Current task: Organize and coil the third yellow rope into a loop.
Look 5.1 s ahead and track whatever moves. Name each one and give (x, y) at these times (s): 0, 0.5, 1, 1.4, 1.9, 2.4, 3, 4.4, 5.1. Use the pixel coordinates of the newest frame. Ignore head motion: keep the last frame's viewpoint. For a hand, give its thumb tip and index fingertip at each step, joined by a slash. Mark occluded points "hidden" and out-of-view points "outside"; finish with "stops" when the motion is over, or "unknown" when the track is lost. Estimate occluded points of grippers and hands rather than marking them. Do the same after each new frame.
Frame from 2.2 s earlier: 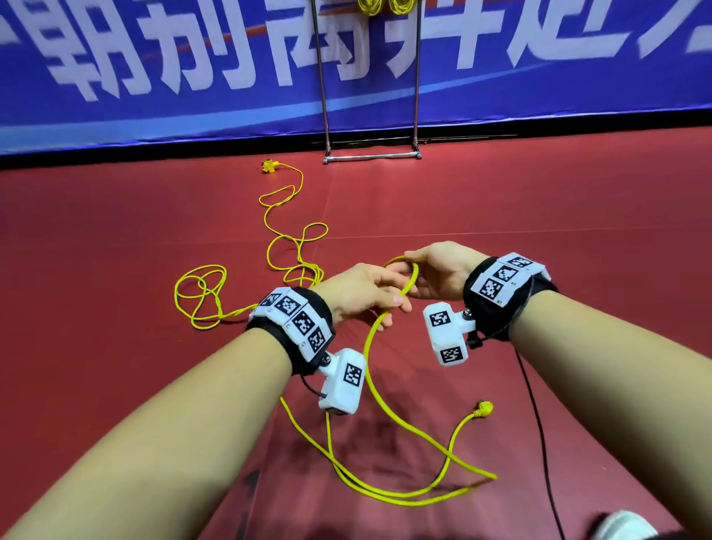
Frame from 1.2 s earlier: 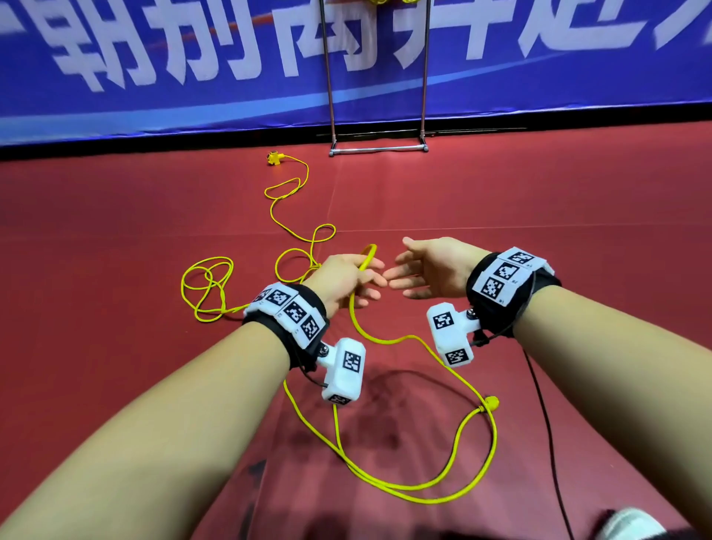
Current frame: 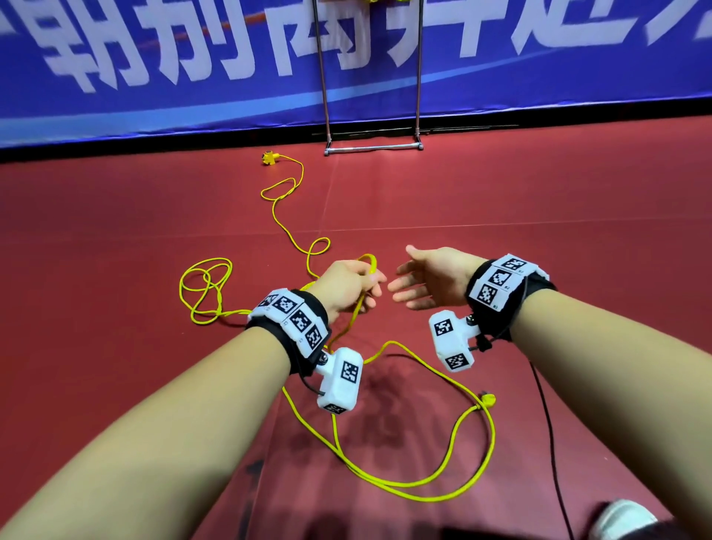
long yellow cord: (370, 265) (384, 248) (345, 306) (404, 291) (371, 289) (374, 291) (380, 297) (360, 268) (397, 295)
left hand: (375, 277)/(384, 281) (384, 287)/(389, 295) (355, 278)/(363, 277) (410, 304)/(419, 302) (340, 255)/(353, 284) (357, 273)/(362, 264) (398, 231)/(412, 243) (332, 304)/(344, 278) (355, 307)/(379, 294)
right hand: (405, 247)/(396, 273) (405, 255)/(390, 254) (389, 280)/(378, 289) (397, 274)/(399, 283) (395, 269)/(375, 261) (398, 298)/(386, 296) (401, 266)/(398, 292) (395, 281)/(382, 280) (422, 236)/(424, 250)

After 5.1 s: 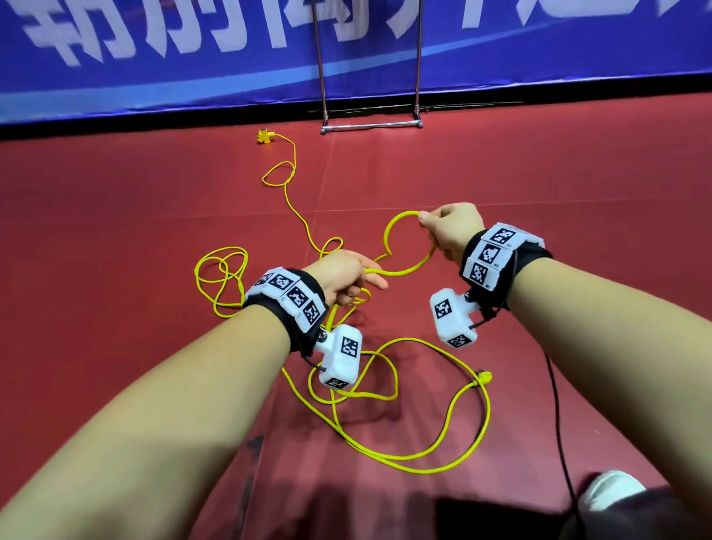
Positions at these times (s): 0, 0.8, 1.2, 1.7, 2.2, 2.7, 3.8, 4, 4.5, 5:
long yellow cord: (395, 273) (426, 262) (370, 252) (372, 267) (367, 222) (358, 273) (372, 225) (370, 224) (353, 247) (358, 257)
left hand: (353, 284)/(376, 271) (374, 269)/(392, 259) (353, 228)/(357, 240) (395, 232)/(397, 237) (341, 225)/(358, 247) (362, 240)/(372, 243) (353, 244)/(356, 252) (346, 239)/(353, 245) (318, 226)/(320, 235) (317, 220)/(317, 228)
right hand: (421, 212)/(424, 227) (397, 199)/(411, 210) (372, 282)/(376, 270) (415, 216)/(401, 246) (392, 243)/(374, 232) (392, 233)/(389, 250) (395, 240)/(380, 238) (391, 238)/(378, 238) (410, 232)/(396, 232) (416, 231)/(404, 226)

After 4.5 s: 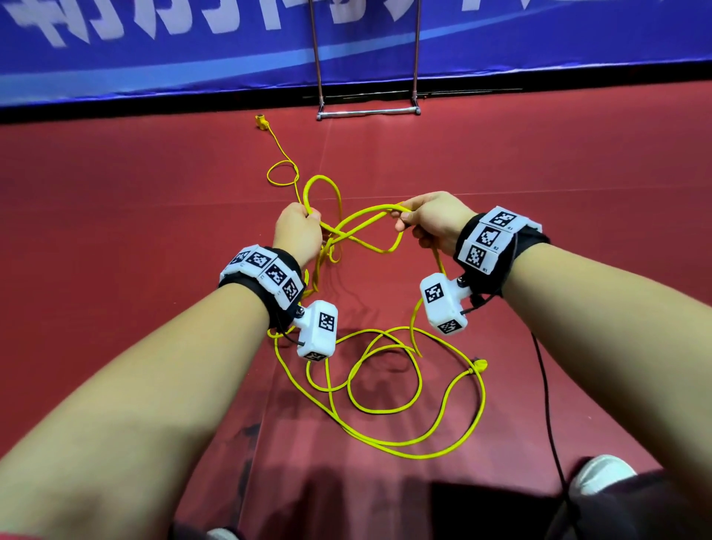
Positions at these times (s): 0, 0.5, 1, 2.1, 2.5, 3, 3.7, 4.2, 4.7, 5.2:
long yellow cord: (349, 235) (355, 245) (357, 249) (368, 245) (369, 245) (357, 244) (356, 243) (345, 266) (355, 294) (360, 295)
left hand: (314, 213)/(316, 222) (313, 207)/(313, 215) (309, 218)/(313, 225) (330, 237)/(327, 240) (333, 229)/(339, 212) (320, 227)/(316, 234) (314, 227)/(320, 230) (329, 231)/(323, 237) (349, 262)/(333, 249) (374, 259)/(364, 250)
right hand: (407, 219)/(394, 219) (414, 219)/(402, 213) (412, 211)/(403, 213) (396, 270)/(387, 273) (371, 291)/(376, 266) (377, 194)/(350, 236) (403, 240)/(387, 249) (401, 214)/(399, 220) (409, 238)/(411, 252) (370, 271)/(375, 280)

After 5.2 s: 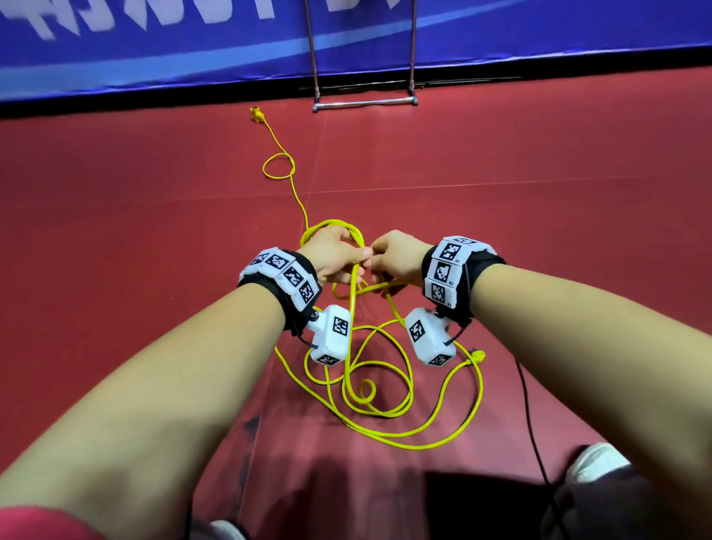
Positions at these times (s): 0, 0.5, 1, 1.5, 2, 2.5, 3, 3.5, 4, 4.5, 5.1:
long yellow cord: (355, 287) (360, 242) (356, 245) (350, 276) (363, 292) (377, 286) (368, 295) (364, 257) (388, 275) (382, 260) (384, 305)
left hand: (368, 250)/(358, 242) (343, 262)/(346, 263) (318, 266)/(321, 264) (267, 270)/(274, 271) (353, 282)/(354, 278) (347, 289)/(353, 285) (367, 252)/(372, 256) (307, 249)/(312, 254) (269, 248)/(266, 256) (325, 266)/(323, 278) (361, 244)/(356, 262)
right hand: (365, 263)/(369, 272) (389, 237)/(389, 248) (417, 237)/(417, 249) (453, 254)/(451, 250) (394, 279)/(393, 253) (399, 282)/(406, 289) (366, 233)/(367, 242) (424, 217)/(425, 231) (454, 221)/(464, 239) (403, 204)/(404, 214) (368, 231)/(372, 239)

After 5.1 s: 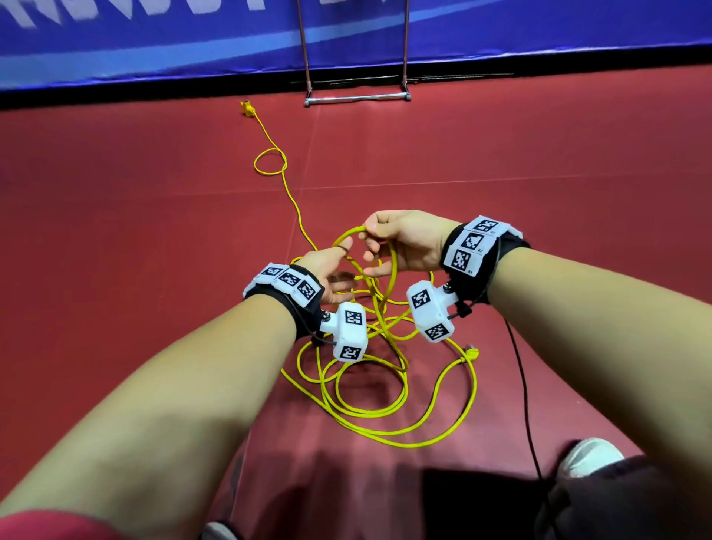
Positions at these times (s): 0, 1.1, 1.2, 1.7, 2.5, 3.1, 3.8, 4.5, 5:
long yellow cord: (378, 303) (372, 282) (376, 289) (381, 323) (365, 264) (389, 301) (381, 315) (390, 312) (385, 297)
left hand: (355, 241)/(350, 259) (380, 236)/(375, 228) (383, 256)/(376, 249) (367, 277)/(374, 286) (286, 287)/(289, 300) (347, 268)/(347, 274) (333, 269)/(334, 270) (357, 272)/(371, 268) (317, 245)/(323, 241)
right hand: (363, 228)/(366, 236) (383, 206)/(376, 225) (375, 235)/(376, 253) (381, 254)/(396, 263) (426, 205)/(422, 220) (358, 243)/(357, 249) (391, 233)/(392, 236) (396, 256)/(401, 267) (426, 222)/(423, 235)

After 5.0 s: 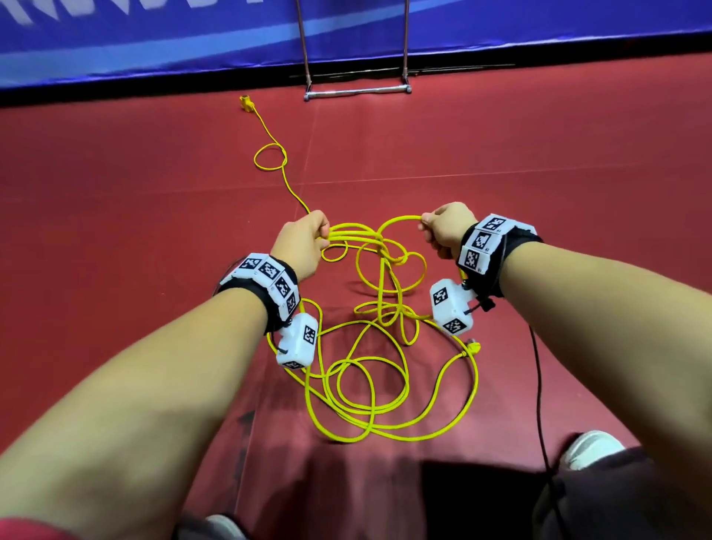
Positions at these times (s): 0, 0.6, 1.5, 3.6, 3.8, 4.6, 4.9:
long yellow cord: (385, 292) (383, 305) (375, 316) (364, 322) stops
left hand: (317, 240)/(322, 236) (256, 281)/(270, 270) (345, 265)/(340, 276) (315, 268)/(312, 281) (309, 276)/(316, 286) (317, 263)/(314, 273) (300, 257)/(295, 266)
right hand: (426, 216)/(423, 229) (450, 208)/(442, 216) (374, 196)/(366, 208) (430, 213)/(420, 246) (431, 213)/(419, 249) (430, 235)/(436, 235) (441, 239)/(440, 238)

